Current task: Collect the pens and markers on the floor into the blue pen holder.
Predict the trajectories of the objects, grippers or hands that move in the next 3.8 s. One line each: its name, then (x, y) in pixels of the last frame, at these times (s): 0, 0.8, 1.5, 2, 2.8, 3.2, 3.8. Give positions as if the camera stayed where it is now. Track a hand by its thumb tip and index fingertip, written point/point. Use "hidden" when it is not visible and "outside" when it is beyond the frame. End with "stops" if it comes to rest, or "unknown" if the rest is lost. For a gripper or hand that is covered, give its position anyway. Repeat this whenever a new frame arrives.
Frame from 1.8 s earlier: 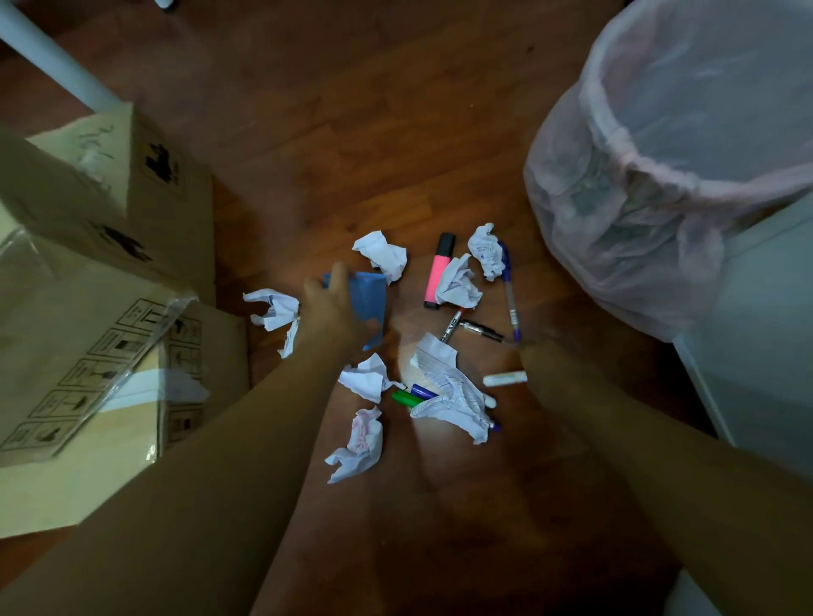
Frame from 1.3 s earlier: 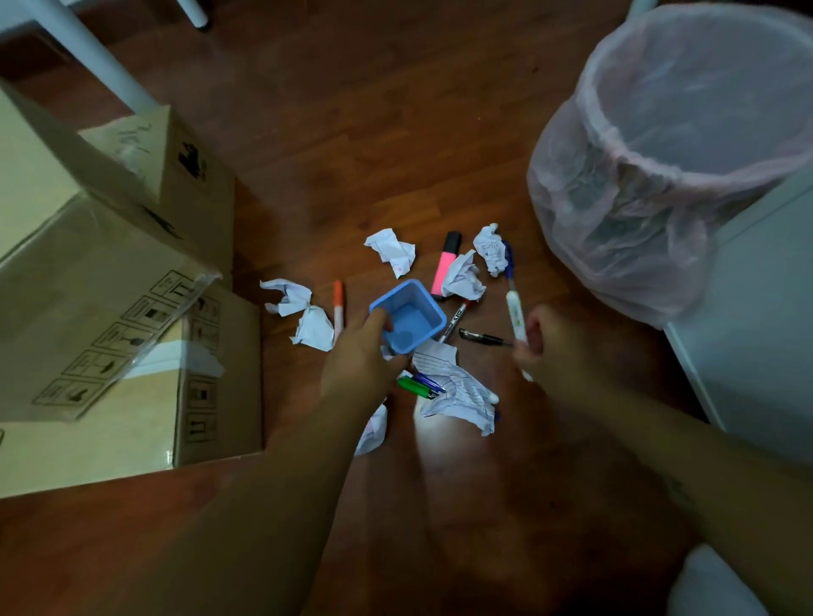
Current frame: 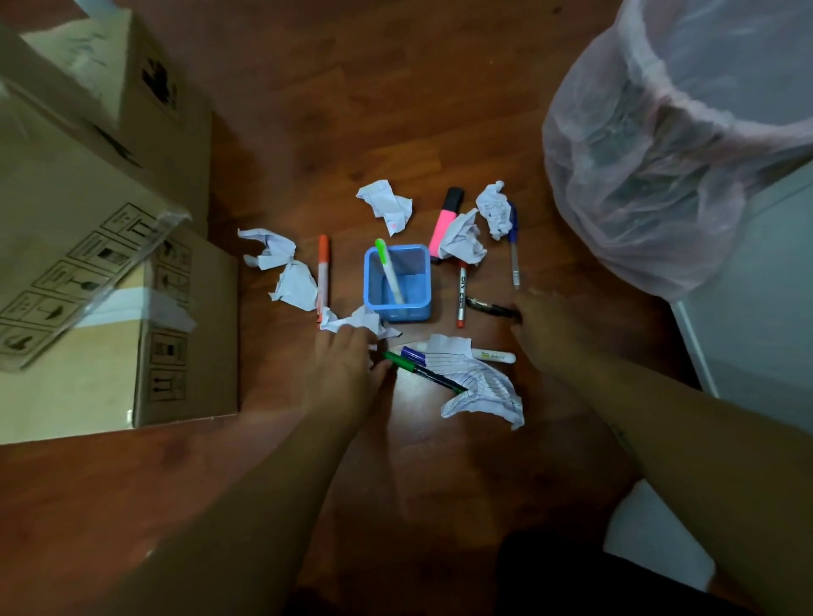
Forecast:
black pen: (493, 309) (420, 281) (415, 248) stops
dark green marker: (423, 372) (357, 377) (355, 263) (382, 264) stops
red and white pen: (461, 295) (461, 295) (461, 295) (459, 279) (414, 256) (409, 282) (409, 282)
orange marker: (323, 276) (323, 276) (323, 276) (323, 276) (266, 248) (268, 244) (375, 268)
left hand: (387, 360)/(373, 340) (345, 383)/(340, 383) (349, 260)/(345, 251) (308, 284)/(302, 283) (287, 270)/(278, 260) (313, 250)/(306, 245) (394, 268)/(395, 269)
right hand: (520, 315)/(512, 303) (439, 265)/(442, 270) (475, 278)/(480, 285) (469, 307)/(479, 310) (411, 253)/(412, 250) (472, 224)/(485, 230) (505, 279)/(526, 290)

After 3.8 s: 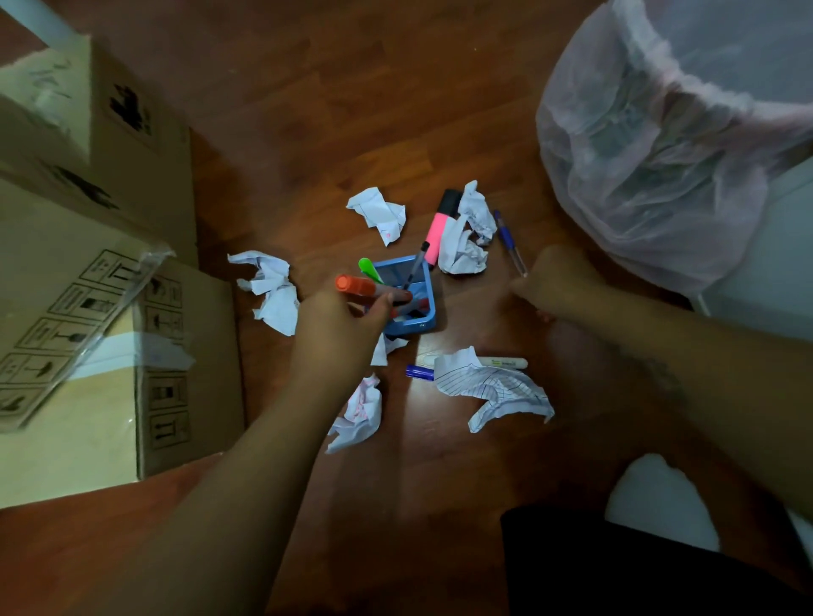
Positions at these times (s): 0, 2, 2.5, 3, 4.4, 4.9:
orange marker: (372, 290) (398, 312) stops
blue ballpoint pen: (509, 243) (421, 321) (421, 321) (421, 321) (421, 321) (428, 315)
marker with blue cap: (423, 373) (376, 258) (388, 282) stops
white highlighter with lime cap: (486, 362) hidden (495, 277) (415, 215) (411, 299) (413, 293)
pink highlighter with black cap: (441, 227) (441, 227) (441, 227) (441, 227) (467, 249) (470, 205)
left hand: (392, 288)/(393, 290) (365, 255)/(365, 243) (375, 283)/(366, 258) (383, 368)/(347, 327) (417, 341)/(383, 265) (423, 322)/(381, 272)

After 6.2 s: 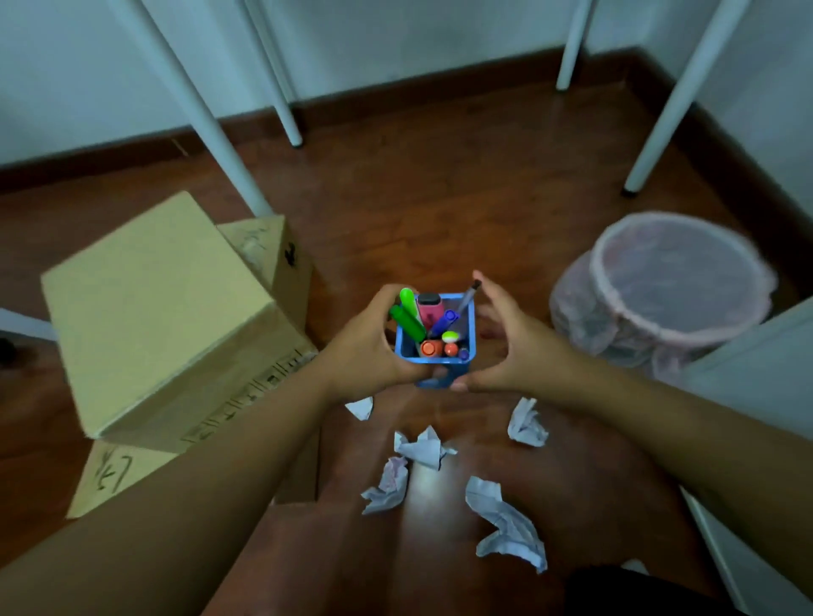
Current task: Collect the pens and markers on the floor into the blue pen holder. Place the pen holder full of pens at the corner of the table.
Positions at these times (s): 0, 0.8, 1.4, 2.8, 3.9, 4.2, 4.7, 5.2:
blue mesh pen holder: (436, 338) hidden hidden hidden outside outside outside outside
white highlighter with lime cap: (409, 302) hidden hidden hidden outside outside outside outside
black pen: (466, 300) hidden hidden hidden outside outside outside hidden
dark green marker: (409, 324) hidden hidden hidden outside outside outside outside
red and white pen: (451, 349) hidden hidden hidden outside outside outside outside
orange marker: (432, 348) hidden hidden hidden outside outside outside outside
blue ballpoint pen: (464, 354) hidden hidden hidden outside outside outside outside
marker with blue cap: (443, 324) hidden hidden hidden outside outside outside outside
pink highlighter with black cap: (429, 310) hidden hidden hidden outside outside outside outside

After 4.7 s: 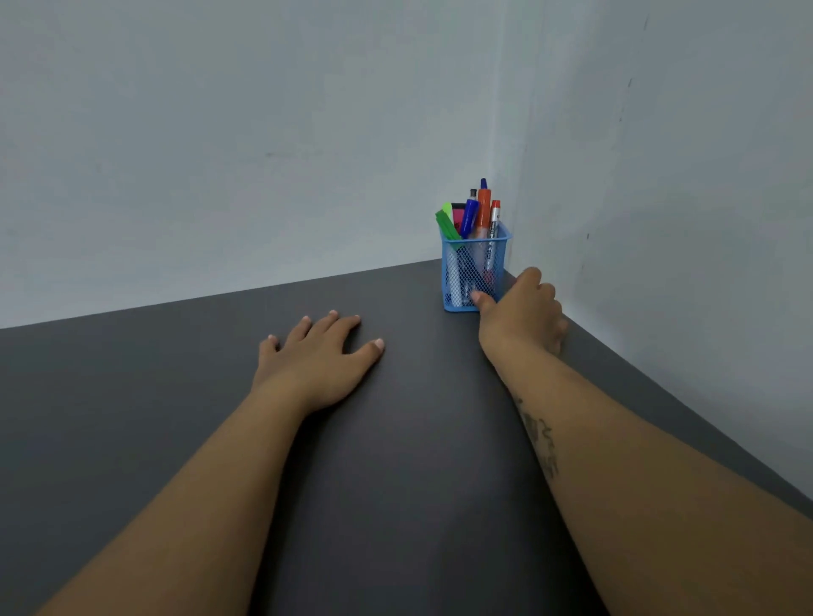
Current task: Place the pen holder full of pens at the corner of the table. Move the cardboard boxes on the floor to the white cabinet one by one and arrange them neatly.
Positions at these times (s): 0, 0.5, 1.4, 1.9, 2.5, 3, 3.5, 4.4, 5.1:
blue mesh pen holder: (473, 271) (464, 245) (475, 235) (466, 238) (467, 245) stops
white highlighter with lime cap: (448, 216) (449, 215) (452, 199) (445, 201) (441, 211) (441, 211) (441, 211) hidden hidden
dark green marker: (450, 231) (462, 215) (462, 206) (454, 207) (449, 217) (449, 217) (449, 217) hidden hidden
red and white pen: (494, 225) (490, 213) (485, 197) (477, 197) (470, 218) hidden hidden hidden hidden
orange marker: (483, 220) (452, 189) (477, 193) (471, 197) (474, 203) stops
blue ballpoint pen: (484, 188) (440, 181) (462, 172) (457, 174) (450, 195) (450, 195) (450, 195) hidden hidden
marker with blue cap: (469, 220) (448, 196) (456, 188) (450, 192) (438, 226) (438, 226) (438, 226) hidden hidden
pink highlighter with black cap: (457, 220) (437, 223) (446, 209) (438, 212) (433, 227) hidden hidden hidden hidden
left hand: (378, 338)/(358, 314) (376, 328)/(355, 302) (377, 323)/(356, 298) (374, 327)/(354, 303) (379, 334)/(354, 319) (367, 380)/(339, 344) unknown
right hand: (476, 290)/(516, 280) (443, 268)/(492, 251) (447, 242)/(502, 227) (444, 261)/(484, 248) (423, 417)/(447, 362) outside outside unknown

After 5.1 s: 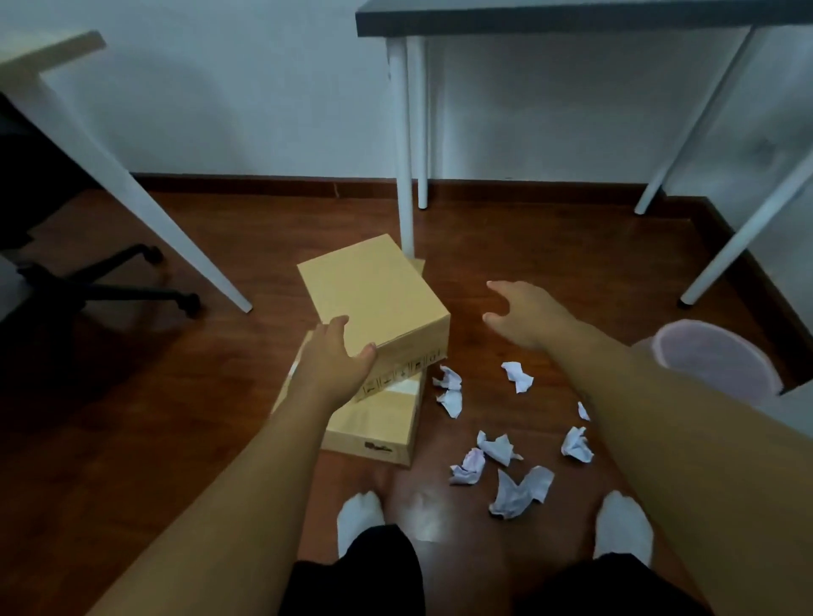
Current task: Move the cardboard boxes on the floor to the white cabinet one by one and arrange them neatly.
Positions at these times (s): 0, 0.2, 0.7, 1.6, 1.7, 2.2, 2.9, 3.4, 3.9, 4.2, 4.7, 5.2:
plain-topped cardboard box: (375, 309) (375, 309) (374, 305) (372, 310) (369, 310) (392, 250) outside hidden hidden hidden hidden hidden
left hand: (373, 341)/(344, 315) (367, 349)/(342, 335) (353, 340)/(339, 330) (338, 325)/(331, 330) (335, 327)/(330, 331) (333, 255)/(329, 250) outside unknown
right hand: (485, 314)/(490, 276) (455, 326)/(464, 297) (435, 310)/(441, 303) (413, 301)/(418, 300) (412, 298)/(417, 294) (450, 233)/(458, 227) outside unknown

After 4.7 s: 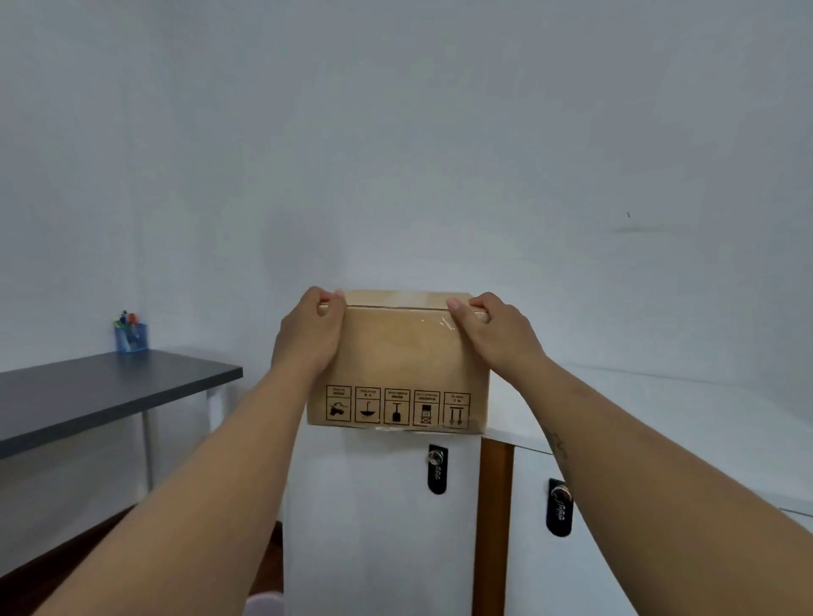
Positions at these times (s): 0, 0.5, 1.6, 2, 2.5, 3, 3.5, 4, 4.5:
plain-topped cardboard box: (399, 361) (399, 342) (395, 335) (408, 324) (408, 324) (408, 324) hidden hidden hidden
left hand: (337, 289)/(337, 304) (341, 283)/(344, 299) (351, 282)/(352, 296) (343, 270)/(334, 257) (268, 304)/(254, 276) outside outside unknown
right hand: (452, 296)/(466, 302) (443, 295)/(456, 296) (421, 298)/(436, 294) (430, 296)/(438, 274) (344, 322)/(348, 293) (98, 484)/(110, 430) outside outside outside

